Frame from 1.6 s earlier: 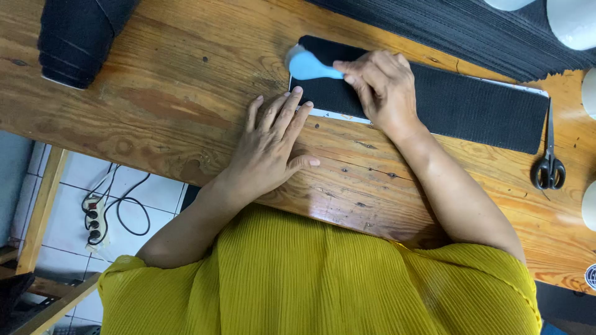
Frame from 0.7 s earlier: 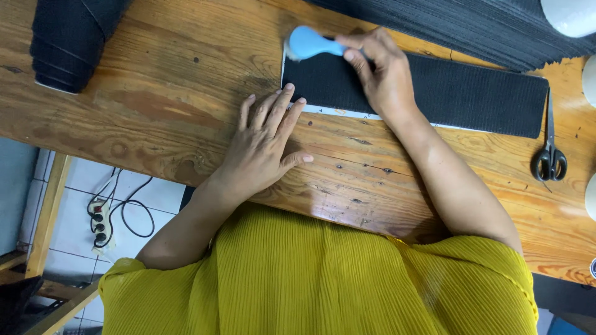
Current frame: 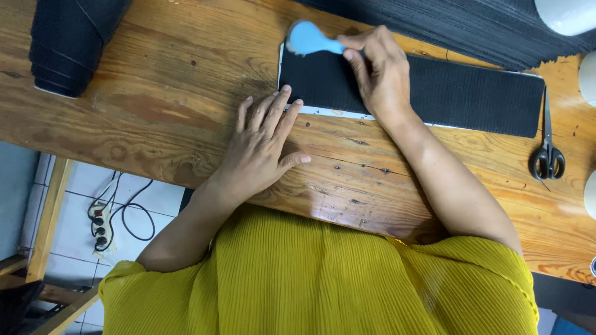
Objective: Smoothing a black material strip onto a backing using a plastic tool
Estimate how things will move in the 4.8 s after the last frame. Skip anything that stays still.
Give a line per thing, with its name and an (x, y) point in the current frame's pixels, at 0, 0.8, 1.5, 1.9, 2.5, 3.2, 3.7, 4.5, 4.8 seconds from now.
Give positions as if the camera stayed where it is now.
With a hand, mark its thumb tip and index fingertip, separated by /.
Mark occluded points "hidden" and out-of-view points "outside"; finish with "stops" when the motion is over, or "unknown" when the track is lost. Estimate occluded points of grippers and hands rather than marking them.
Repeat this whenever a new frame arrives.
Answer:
light blue plastic brush: (317, 42) (312, 42) (311, 54) (307, 57) (331, 53) (316, 38) (304, 57) (312, 48) (310, 56)
right hand: (344, 51)/(339, 42) (339, 52)/(335, 39) (341, 59)/(333, 47) (337, 62)/(327, 50) (361, 54)/(353, 44) (347, 37)/(337, 31) (329, 56)/(321, 47) (338, 43)/(330, 39) (335, 53)/(326, 47)

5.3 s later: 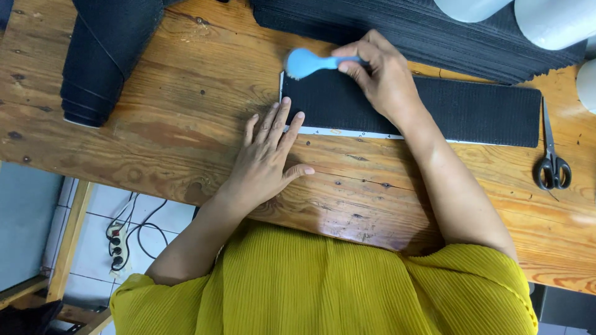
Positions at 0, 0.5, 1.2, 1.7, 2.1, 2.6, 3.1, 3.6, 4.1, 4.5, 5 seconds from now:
light blue plastic brush: (315, 63) (309, 78) (314, 71) (309, 80) (308, 82) (318, 57) (310, 78) (320, 56) (316, 76) (317, 91) (319, 96)
left hand: (315, 171)/(301, 114) (314, 169)/(301, 114) (312, 168)/(300, 114) (312, 169)/(301, 114) (312, 169)/(300, 114) (312, 168)/(300, 115) (311, 168)/(301, 116) (310, 166)/(301, 115) (310, 170)/(303, 121) (309, 168)/(303, 120) (278, 91)/(283, 67)
right hand: (339, 64)/(335, 54) (333, 77)/(328, 70) (339, 69)/(334, 61) (333, 81)/(327, 71) (328, 84)/(326, 74) (337, 65)/(339, 56) (327, 80)/(328, 72) (339, 62)/(341, 54) (334, 78)/(334, 73) (334, 91)/(333, 85) (335, 94)/(335, 91)

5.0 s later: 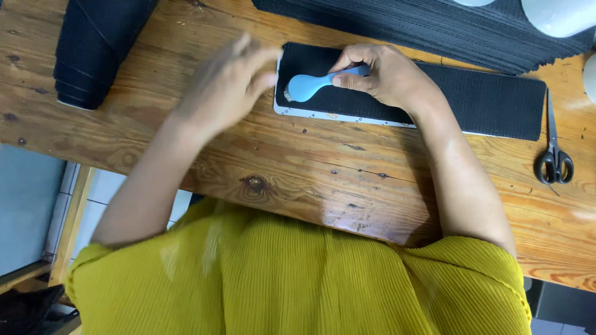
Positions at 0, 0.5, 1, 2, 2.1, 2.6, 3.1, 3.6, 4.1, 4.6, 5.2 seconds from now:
light blue plastic brush: (317, 84) (314, 98) (317, 87) (309, 104) (313, 84) (307, 106) (308, 78) (305, 99) (313, 100) (304, 93) (311, 77)
left hand: (275, 76)/(280, 53) (291, 62)/(299, 34) (293, 61)/(298, 43) (293, 61)/(298, 44) (293, 60)/(298, 45) (291, 61)/(295, 45) stops
right hand: (333, 81)/(333, 79) (329, 96)/(324, 90) (334, 88)/(329, 80) (329, 97)/(323, 95) (333, 79)/(329, 77) (326, 101)/(318, 98) (333, 73)/(329, 73) (325, 92)/(320, 92) (337, 92)/(329, 89) (323, 93)/(318, 88) (331, 78)/(326, 71)

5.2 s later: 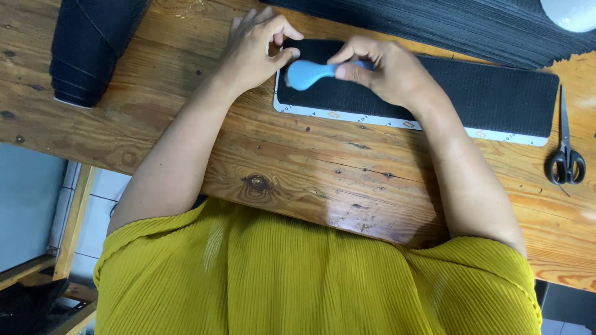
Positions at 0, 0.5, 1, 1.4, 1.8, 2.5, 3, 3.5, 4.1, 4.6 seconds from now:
light blue plastic brush: (316, 73) (315, 100) (319, 91) (315, 81) (314, 83) (322, 65) (315, 79) (309, 87) (309, 100) (310, 84)
right hand: (336, 74)/(331, 67) (334, 100)/(327, 94) (335, 90)/(332, 87) (330, 81)/(331, 74) (325, 84)/(329, 79) (339, 67)/(340, 57) (333, 82)/(329, 71) (328, 90)/(323, 83) (329, 94)/(321, 87) (331, 87)/(324, 77)

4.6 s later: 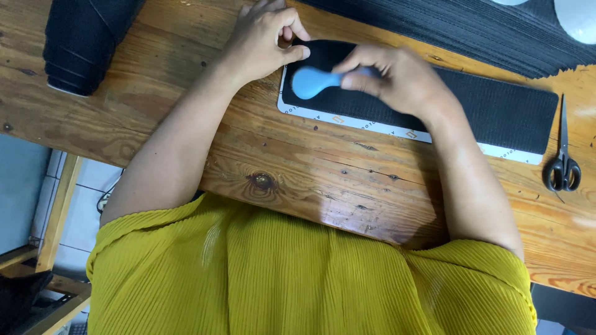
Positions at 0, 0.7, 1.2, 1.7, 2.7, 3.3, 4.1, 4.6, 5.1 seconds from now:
light blue plastic brush: (320, 81) (314, 97) (318, 78) (311, 125) (315, 91) (320, 78) (318, 70) (335, 51) (335, 48)
black ribbed material strip: (420, 96) (420, 96) (420, 95) (420, 93) (417, 100) (418, 96) (418, 92) (416, 90) (417, 83)
white printed backing card: (410, 133) (409, 136) (407, 135) (406, 134) (402, 138) (402, 135) (403, 133) (402, 131) (402, 122)
left hand: (307, 53)/(300, 41) (305, 55)/(300, 42) (306, 51)/(300, 41) (306, 51)/(301, 39) (306, 48)/(302, 38) (305, 46)/(301, 35) (307, 44)/(301, 32) (303, 30)/(303, 14) (289, 53)/(291, 23)
right hand: (342, 86)/(335, 75) (338, 98)/(329, 90) (341, 79)/(336, 67) (331, 122)/(322, 116) (334, 95)/(330, 84) (339, 84)/(338, 70) (340, 76)/(337, 64) (354, 58)/(355, 50) (356, 52)/(353, 48)

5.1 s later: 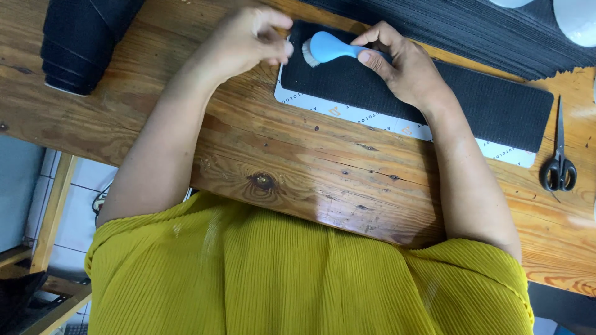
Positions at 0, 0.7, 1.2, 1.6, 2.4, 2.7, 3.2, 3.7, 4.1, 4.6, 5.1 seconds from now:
light blue plastic brush: (337, 48) (340, 37) (345, 30) (348, 43) (349, 34) (357, 22) (338, 46) (356, 21) (351, 31) (346, 43) (354, 25)
left hand: (290, 53)/(292, 23) (291, 37)/(294, 40) (298, 34)/(298, 36) (306, 37)/(305, 37) (311, 38)/(310, 43) (311, 45)/(313, 43) (307, 46)/(313, 40) (309, 41)/(311, 41) (308, 36)/(309, 36) (305, 32)/(307, 31) (310, 38)/(311, 35)
right hand: (359, 53)/(355, 49) (363, 44)/(362, 38) (371, 39)/(364, 31) (372, 52)/(369, 41) (370, 47)/(370, 35) (377, 37)/(378, 23) (358, 59)/(357, 44) (374, 33)/(377, 22) (373, 40)/(373, 32) (364, 51)/(364, 43) (372, 34)/(374, 26)

